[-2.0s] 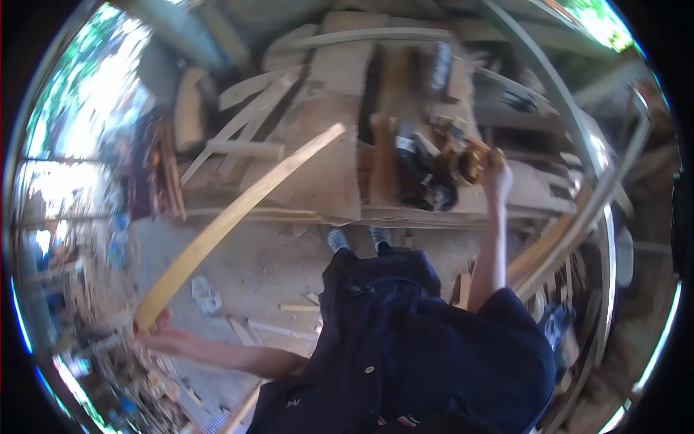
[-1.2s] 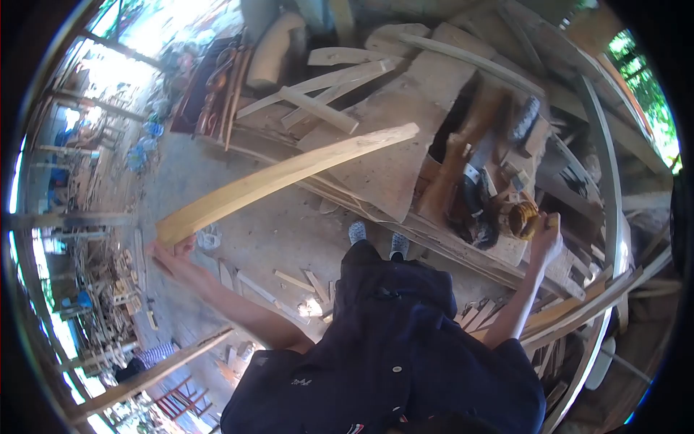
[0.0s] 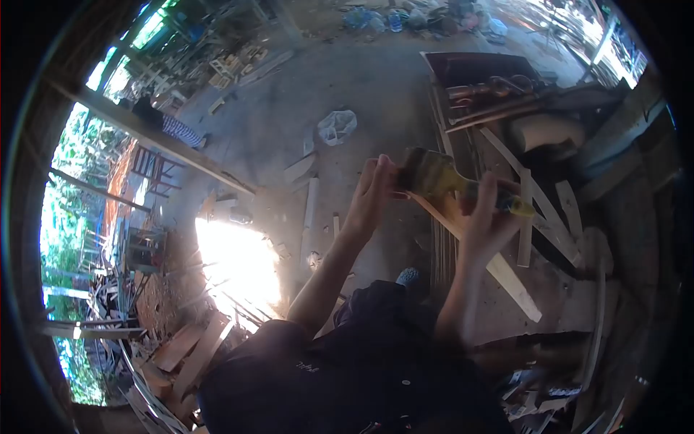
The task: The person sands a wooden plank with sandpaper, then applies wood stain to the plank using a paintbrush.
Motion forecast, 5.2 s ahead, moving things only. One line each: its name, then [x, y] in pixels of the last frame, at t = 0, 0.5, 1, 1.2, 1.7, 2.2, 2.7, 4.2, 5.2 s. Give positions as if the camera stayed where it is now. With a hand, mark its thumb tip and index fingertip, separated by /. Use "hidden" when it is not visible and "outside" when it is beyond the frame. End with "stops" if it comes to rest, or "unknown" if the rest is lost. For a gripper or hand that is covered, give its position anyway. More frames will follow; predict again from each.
long wooden plank: [477, 245] [453, 247] [468, 277] [454, 275] [397, 270] [398, 288] [415, 269] [442, 279] [442, 278]
yellow-handled paintbrush: [455, 187] [520, 291] [548, 322] [541, 317] [417, 289] [383, 272] [495, 304] [528, 332] [537, 343]
left hand: [379, 156]/[397, 166] [365, 186]/[380, 189] [354, 213]/[375, 213] [347, 215]/[370, 217] [326, 233]/[345, 236] [324, 239]/[342, 243] [336, 223]/[348, 229] [336, 236]/[350, 240] [336, 233]/[351, 239]
right hand: [491, 174]/[487, 182] [544, 292]/[540, 292] [560, 317]/[559, 323] [547, 309]/[550, 311] [435, 275]/[436, 283] [413, 267]/[413, 267] [520, 305]/[508, 311] [536, 335]/[531, 339] [543, 344]/[538, 346]

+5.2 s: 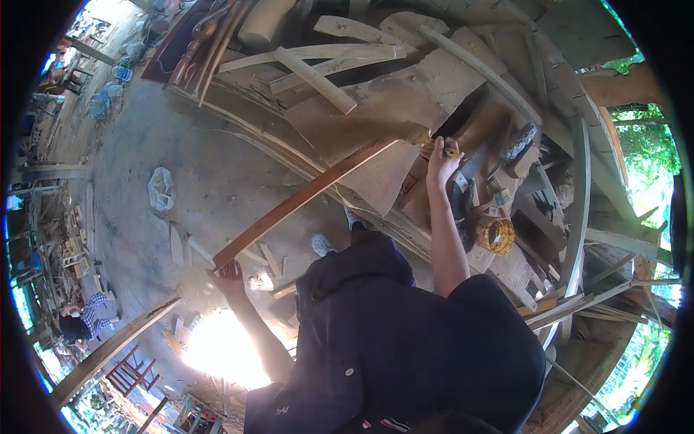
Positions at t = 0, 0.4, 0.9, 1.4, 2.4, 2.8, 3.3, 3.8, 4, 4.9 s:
long wooden plank: [306, 194] [309, 191] [304, 197] [306, 195] [279, 226] [260, 247] [261, 244] [258, 251] [270, 238] [276, 229]
yellow-handled paintbrush: [432, 144] [428, 136] [411, 146] [407, 149] [226, 284] [278, 233] [345, 179] [202, 304] [225, 278] [402, 143]
left hand: [204, 269]/[219, 257] [209, 270]/[221, 258] [213, 270]/[225, 258] [212, 268]/[225, 256] [209, 284]/[219, 274] [215, 288]/[223, 278] [208, 290]/[214, 281] [210, 291]/[215, 276] [213, 288]/[216, 271] [212, 287]/[217, 269]
right hand: [438, 138]/[436, 145] [432, 135]/[429, 140] [418, 139]/[417, 146] [416, 144]/[415, 151] [227, 281]/[234, 280] [279, 219]/[285, 220] [340, 171]/[347, 172] [198, 299]/[205, 299] [223, 265]/[230, 268] [411, 134]/[413, 133]

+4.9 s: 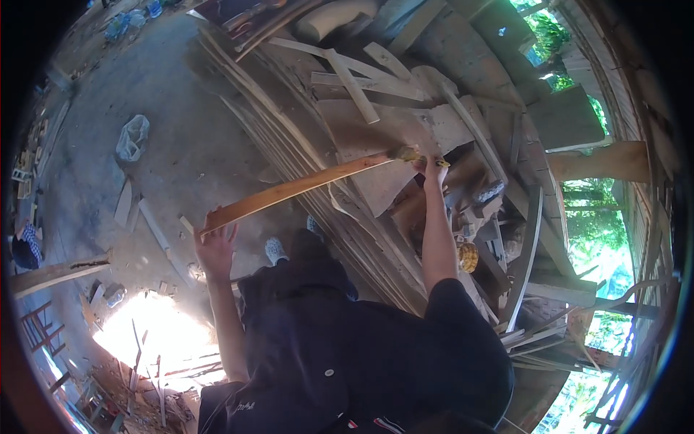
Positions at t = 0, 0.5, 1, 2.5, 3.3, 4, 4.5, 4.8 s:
long wooden plank: [295, 188] [304, 183] [315, 176] [325, 166] [322, 162] [331, 158] [335, 156] [337, 154]
yellow-handled paintbrush: [416, 157] [419, 153] [445, 162] [471, 255] [481, 218] [419, 159] [433, 153] [436, 157]
left hand: [195, 228]/[211, 209] [193, 226]/[211, 207] [189, 220]/[209, 202] [203, 212]/[210, 200] [182, 208]/[194, 184] [193, 207]/[197, 186] [194, 204]/[194, 183] [199, 195]/[195, 174]
right hand: [426, 152]/[427, 153] [422, 146]/[424, 147] [449, 156]/[449, 160] [483, 250]/[483, 255] [490, 221]/[487, 219] [431, 160]/[427, 160] [442, 156]/[439, 157] [445, 159]/[442, 162]

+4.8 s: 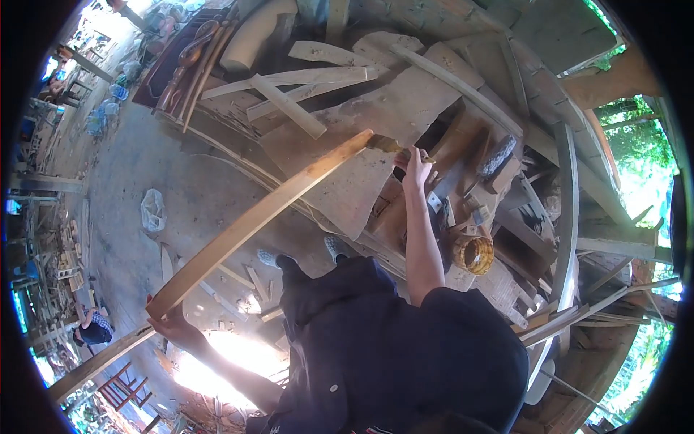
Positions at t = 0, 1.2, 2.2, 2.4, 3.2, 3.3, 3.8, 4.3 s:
long wooden plank: [260, 214] [249, 222] [199, 264] [195, 271] [172, 299] [171, 297] [167, 301] [173, 297]
yellow-handled paintbrush: [398, 150] [375, 159] [259, 267] [312, 221] [272, 247] [232, 279] [233, 271] [171, 318]
right hand: [411, 148]/[408, 152] [388, 160]/[385, 162] [286, 259]/[284, 260] [333, 222]/[329, 222] [290, 256]/[291, 253] [250, 287]/[251, 286] [243, 278]/[246, 279] [179, 319]/[182, 318]

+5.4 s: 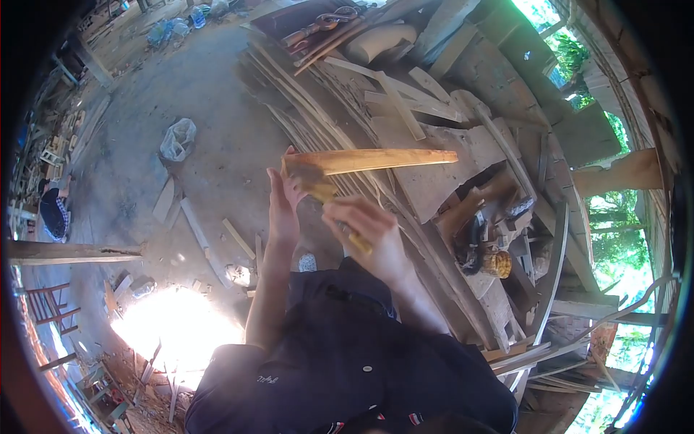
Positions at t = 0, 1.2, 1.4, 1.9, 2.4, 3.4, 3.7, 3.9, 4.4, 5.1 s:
long wooden plank: [367, 159] [378, 161] [383, 160] [390, 157] [397, 152] [406, 142] [415, 137] [419, 135] [417, 135] [410, 137]
yellow-handled paintbrush: [329, 202] [354, 201] [387, 190] [391, 183] [452, 163] [533, 232] [522, 262] [513, 262] [521, 264] [481, 165]
left hand: [271, 170]/[292, 151] [282, 173]/[295, 157] [281, 171]/[294, 155] [276, 168]/[285, 154] [289, 156]/[292, 145] [318, 112]/[305, 114] [353, 91]/[330, 98] [361, 84]/[335, 91] [355, 88]/[325, 91] [336, 90]/[314, 104]
right hand: [341, 213]/[340, 203] [364, 218]/[366, 212] [392, 205]/[394, 198] [400, 198]/[402, 194] [459, 170]/[459, 168] [543, 233]/[536, 234] [531, 259]/[527, 264] [518, 259]/[515, 263] [530, 261]/[526, 265] [490, 174]/[486, 174]

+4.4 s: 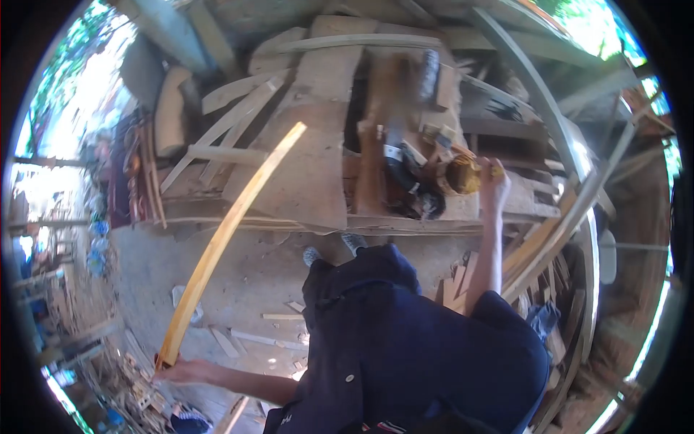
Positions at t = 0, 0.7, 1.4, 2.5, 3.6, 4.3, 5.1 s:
long wooden plank: [222, 235] [222, 241] [214, 263] [190, 315] [210, 268] [222, 246] [215, 250]
yellow-handled paintbrush: [477, 171] [307, 147] [243, 243] [215, 247] [256, 189] [303, 127] [287, 146]
left hand: [154, 383]/[156, 355] [155, 376]/[166, 355] [162, 382]/[172, 362] [161, 387]/[171, 369] [155, 378]/[163, 358] [165, 361]/[174, 356] [159, 363]/[162, 354]
right hand: [486, 159]/[486, 164] [326, 140]/[324, 145] [260, 233]/[263, 240] [212, 230]/[218, 235] [267, 166]/[267, 170] [311, 112]/[311, 116] [295, 130]/[295, 136]

